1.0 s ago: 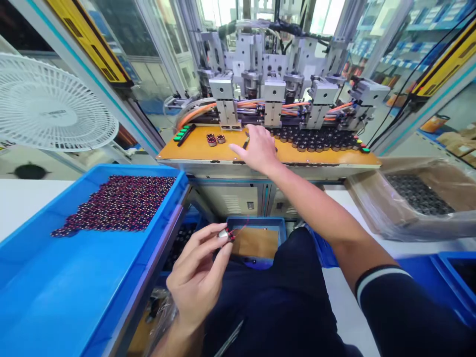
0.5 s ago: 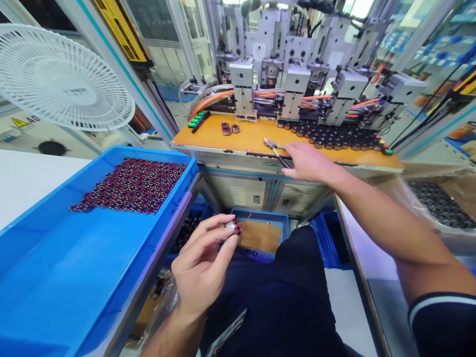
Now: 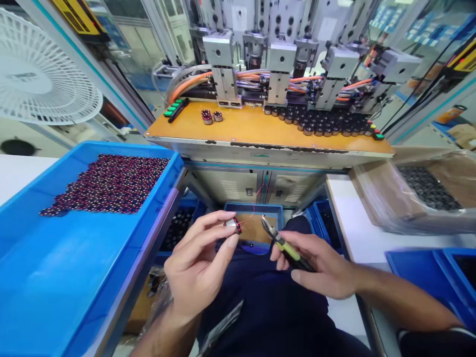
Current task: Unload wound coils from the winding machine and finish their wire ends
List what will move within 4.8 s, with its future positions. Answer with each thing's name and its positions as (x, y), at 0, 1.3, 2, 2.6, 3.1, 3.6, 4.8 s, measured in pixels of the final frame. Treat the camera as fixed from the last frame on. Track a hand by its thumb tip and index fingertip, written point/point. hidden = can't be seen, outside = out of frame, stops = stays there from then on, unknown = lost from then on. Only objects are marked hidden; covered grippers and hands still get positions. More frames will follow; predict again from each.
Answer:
green and black wire cutters: (284, 246) (277, 255) (287, 249) (279, 257) (278, 256) (270, 212) (253, 120)
wound coil with red wire: (234, 225) (239, 230) (240, 235) (244, 238) (242, 237) (228, 240) (47, 233)
left hand: (233, 238)/(236, 230) (240, 243)/(246, 236) (243, 247)/(223, 245) (243, 251)/(227, 241) (240, 249)/(227, 240) (231, 248)/(227, 235) (25, 224)/(29, 228)
right hand: (291, 273)/(275, 236) (284, 285)/(268, 274) (301, 282)/(272, 255) (298, 293)/(262, 258) (291, 291)/(274, 281) (280, 223)/(260, 209) (251, 130)/(256, 124)

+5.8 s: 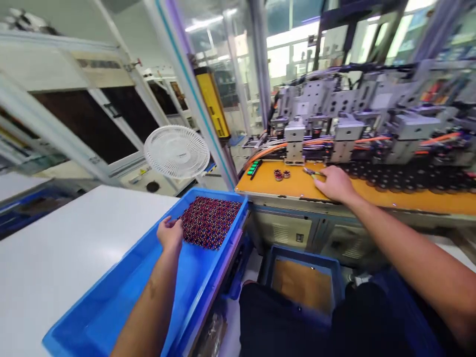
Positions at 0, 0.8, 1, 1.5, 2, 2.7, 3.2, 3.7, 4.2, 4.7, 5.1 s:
wound coil with red wire: (279, 177) (276, 176) (263, 181) (299, 254) (331, 299) (341, 307) (344, 314) (354, 316) (363, 330) (377, 350) outside
left hand: (179, 213)/(173, 213) (283, 171)/(274, 166) (273, 178)/(260, 167) (312, 258)/(292, 226) (340, 304)/(325, 266) (351, 318)/(333, 271) (350, 325)/(326, 274) (362, 336)/(362, 310) (373, 348)/(367, 317) outside/(382, 335) outside
right hand: (315, 181)/(319, 177) (314, 177)/(318, 173) (319, 170)/(322, 168) (351, 213)/(342, 199) (372, 343)/(358, 331) outside/(381, 350) (375, 329)/(370, 331) (385, 335)/(387, 332) (386, 321)/(401, 337) (392, 336)/(384, 314) (367, 344)/(382, 351)

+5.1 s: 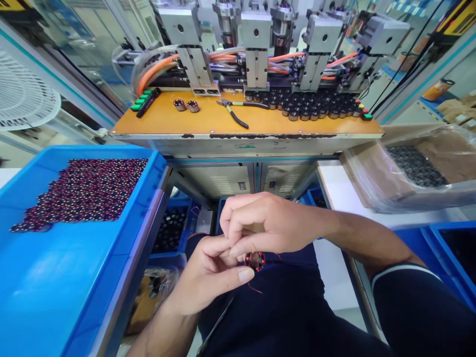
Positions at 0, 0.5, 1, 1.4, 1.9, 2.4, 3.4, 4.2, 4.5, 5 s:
wound coil with red wire: (254, 261) (246, 245) (242, 252) (239, 253) (238, 250) (242, 255) (243, 231) (249, 247) (244, 253) (244, 253)
left hand: (256, 272)/(259, 261) (245, 259)/(245, 234) (241, 269)/(243, 237) (242, 272)/(244, 238) (242, 271)/(244, 237) (242, 272)/(252, 246) (245, 254)/(236, 234) (244, 253)/(251, 236) (243, 260)/(256, 244) (207, 293)/(226, 241)
right hand: (229, 254)/(243, 254) (249, 231)/(257, 233) (251, 240)/(252, 249) (251, 242)/(253, 253) (265, 246)/(267, 249) (254, 257)/(262, 254) (258, 231)/(257, 238) (260, 247)/(261, 251) (250, 252)/(256, 254) (253, 247)/(255, 254)

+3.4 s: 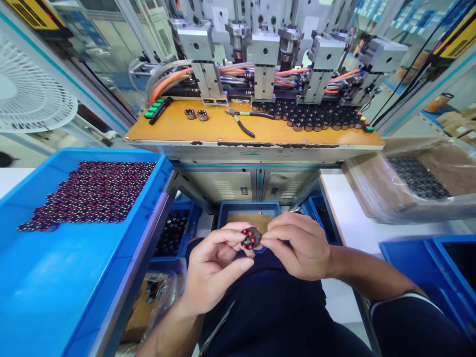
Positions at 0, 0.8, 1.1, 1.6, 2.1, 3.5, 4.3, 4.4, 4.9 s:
wound coil with red wire: (251, 238) (256, 253) (251, 260) (251, 260) (249, 244) (256, 235) (254, 237) (255, 239) (258, 233)
left hand: (252, 261)/(245, 241) (251, 259)/(258, 243) (251, 266)/(262, 251) (218, 297)/(235, 247) (249, 283)/(235, 256) (262, 253)/(251, 237) (256, 256)/(245, 243) (250, 251)/(244, 238) (256, 249)/(250, 224)
right hand: (266, 238)/(264, 245) (266, 254)/(267, 258) (257, 259)/(263, 261) (261, 254)/(262, 261) (269, 241)/(267, 246) (275, 233)/(277, 242) (254, 257)/(253, 252) (256, 258)/(251, 246) (264, 237)/(262, 231)

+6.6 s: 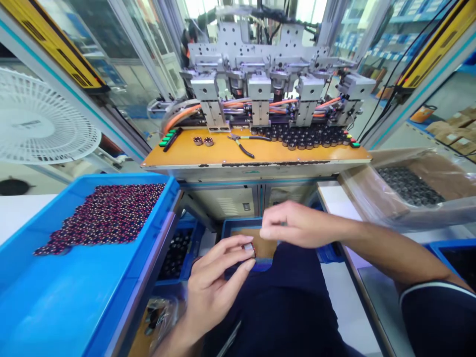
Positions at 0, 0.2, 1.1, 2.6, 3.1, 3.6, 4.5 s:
green and black wire cutters: (242, 143) (242, 143) (274, 212) (272, 262) (277, 254) (278, 262) (276, 262)
wound coil with red wire: (248, 249) (238, 241) (225, 240) (236, 241) (239, 243) (242, 244) (242, 248)
left hand: (249, 261)/(256, 254) (238, 254)/(242, 246) (226, 251)/(227, 244) (236, 252)/(238, 243) (238, 255)/(236, 249) (243, 259)/(222, 247) (244, 262)/(225, 252)
right hand: (258, 227)/(268, 237) (244, 154)/(249, 148) (283, 227)/(268, 206) (292, 290)/(262, 253) (294, 283)/(268, 246) (301, 295)/(271, 252) (297, 293)/(263, 260)

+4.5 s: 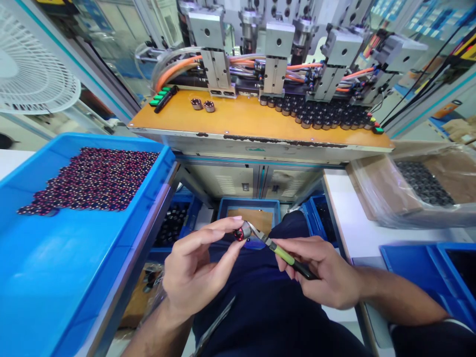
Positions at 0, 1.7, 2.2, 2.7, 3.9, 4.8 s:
green and black wire cutters: (280, 251) (250, 110) (249, 110) (251, 114) (248, 112) (248, 112)
wound coil with red wire: (242, 232) (45, 233) (28, 217) hidden hidden hidden
wound coil with red wire: (196, 103) (196, 103) (196, 103) (196, 103) (181, 182) (236, 234)
left hand: (243, 247)/(224, 236) (38, 215)/(26, 217) (48, 207)/(34, 209) (38, 161)/(4, 152) (193, 191)/(160, 163) (241, 239)/(200, 209)
right hand: (296, 282)/(265, 247) (252, 120)/(258, 121) (252, 119)/(258, 119) (248, 120)/(256, 120) (225, 208)/(208, 176) (256, 280)/(259, 241)

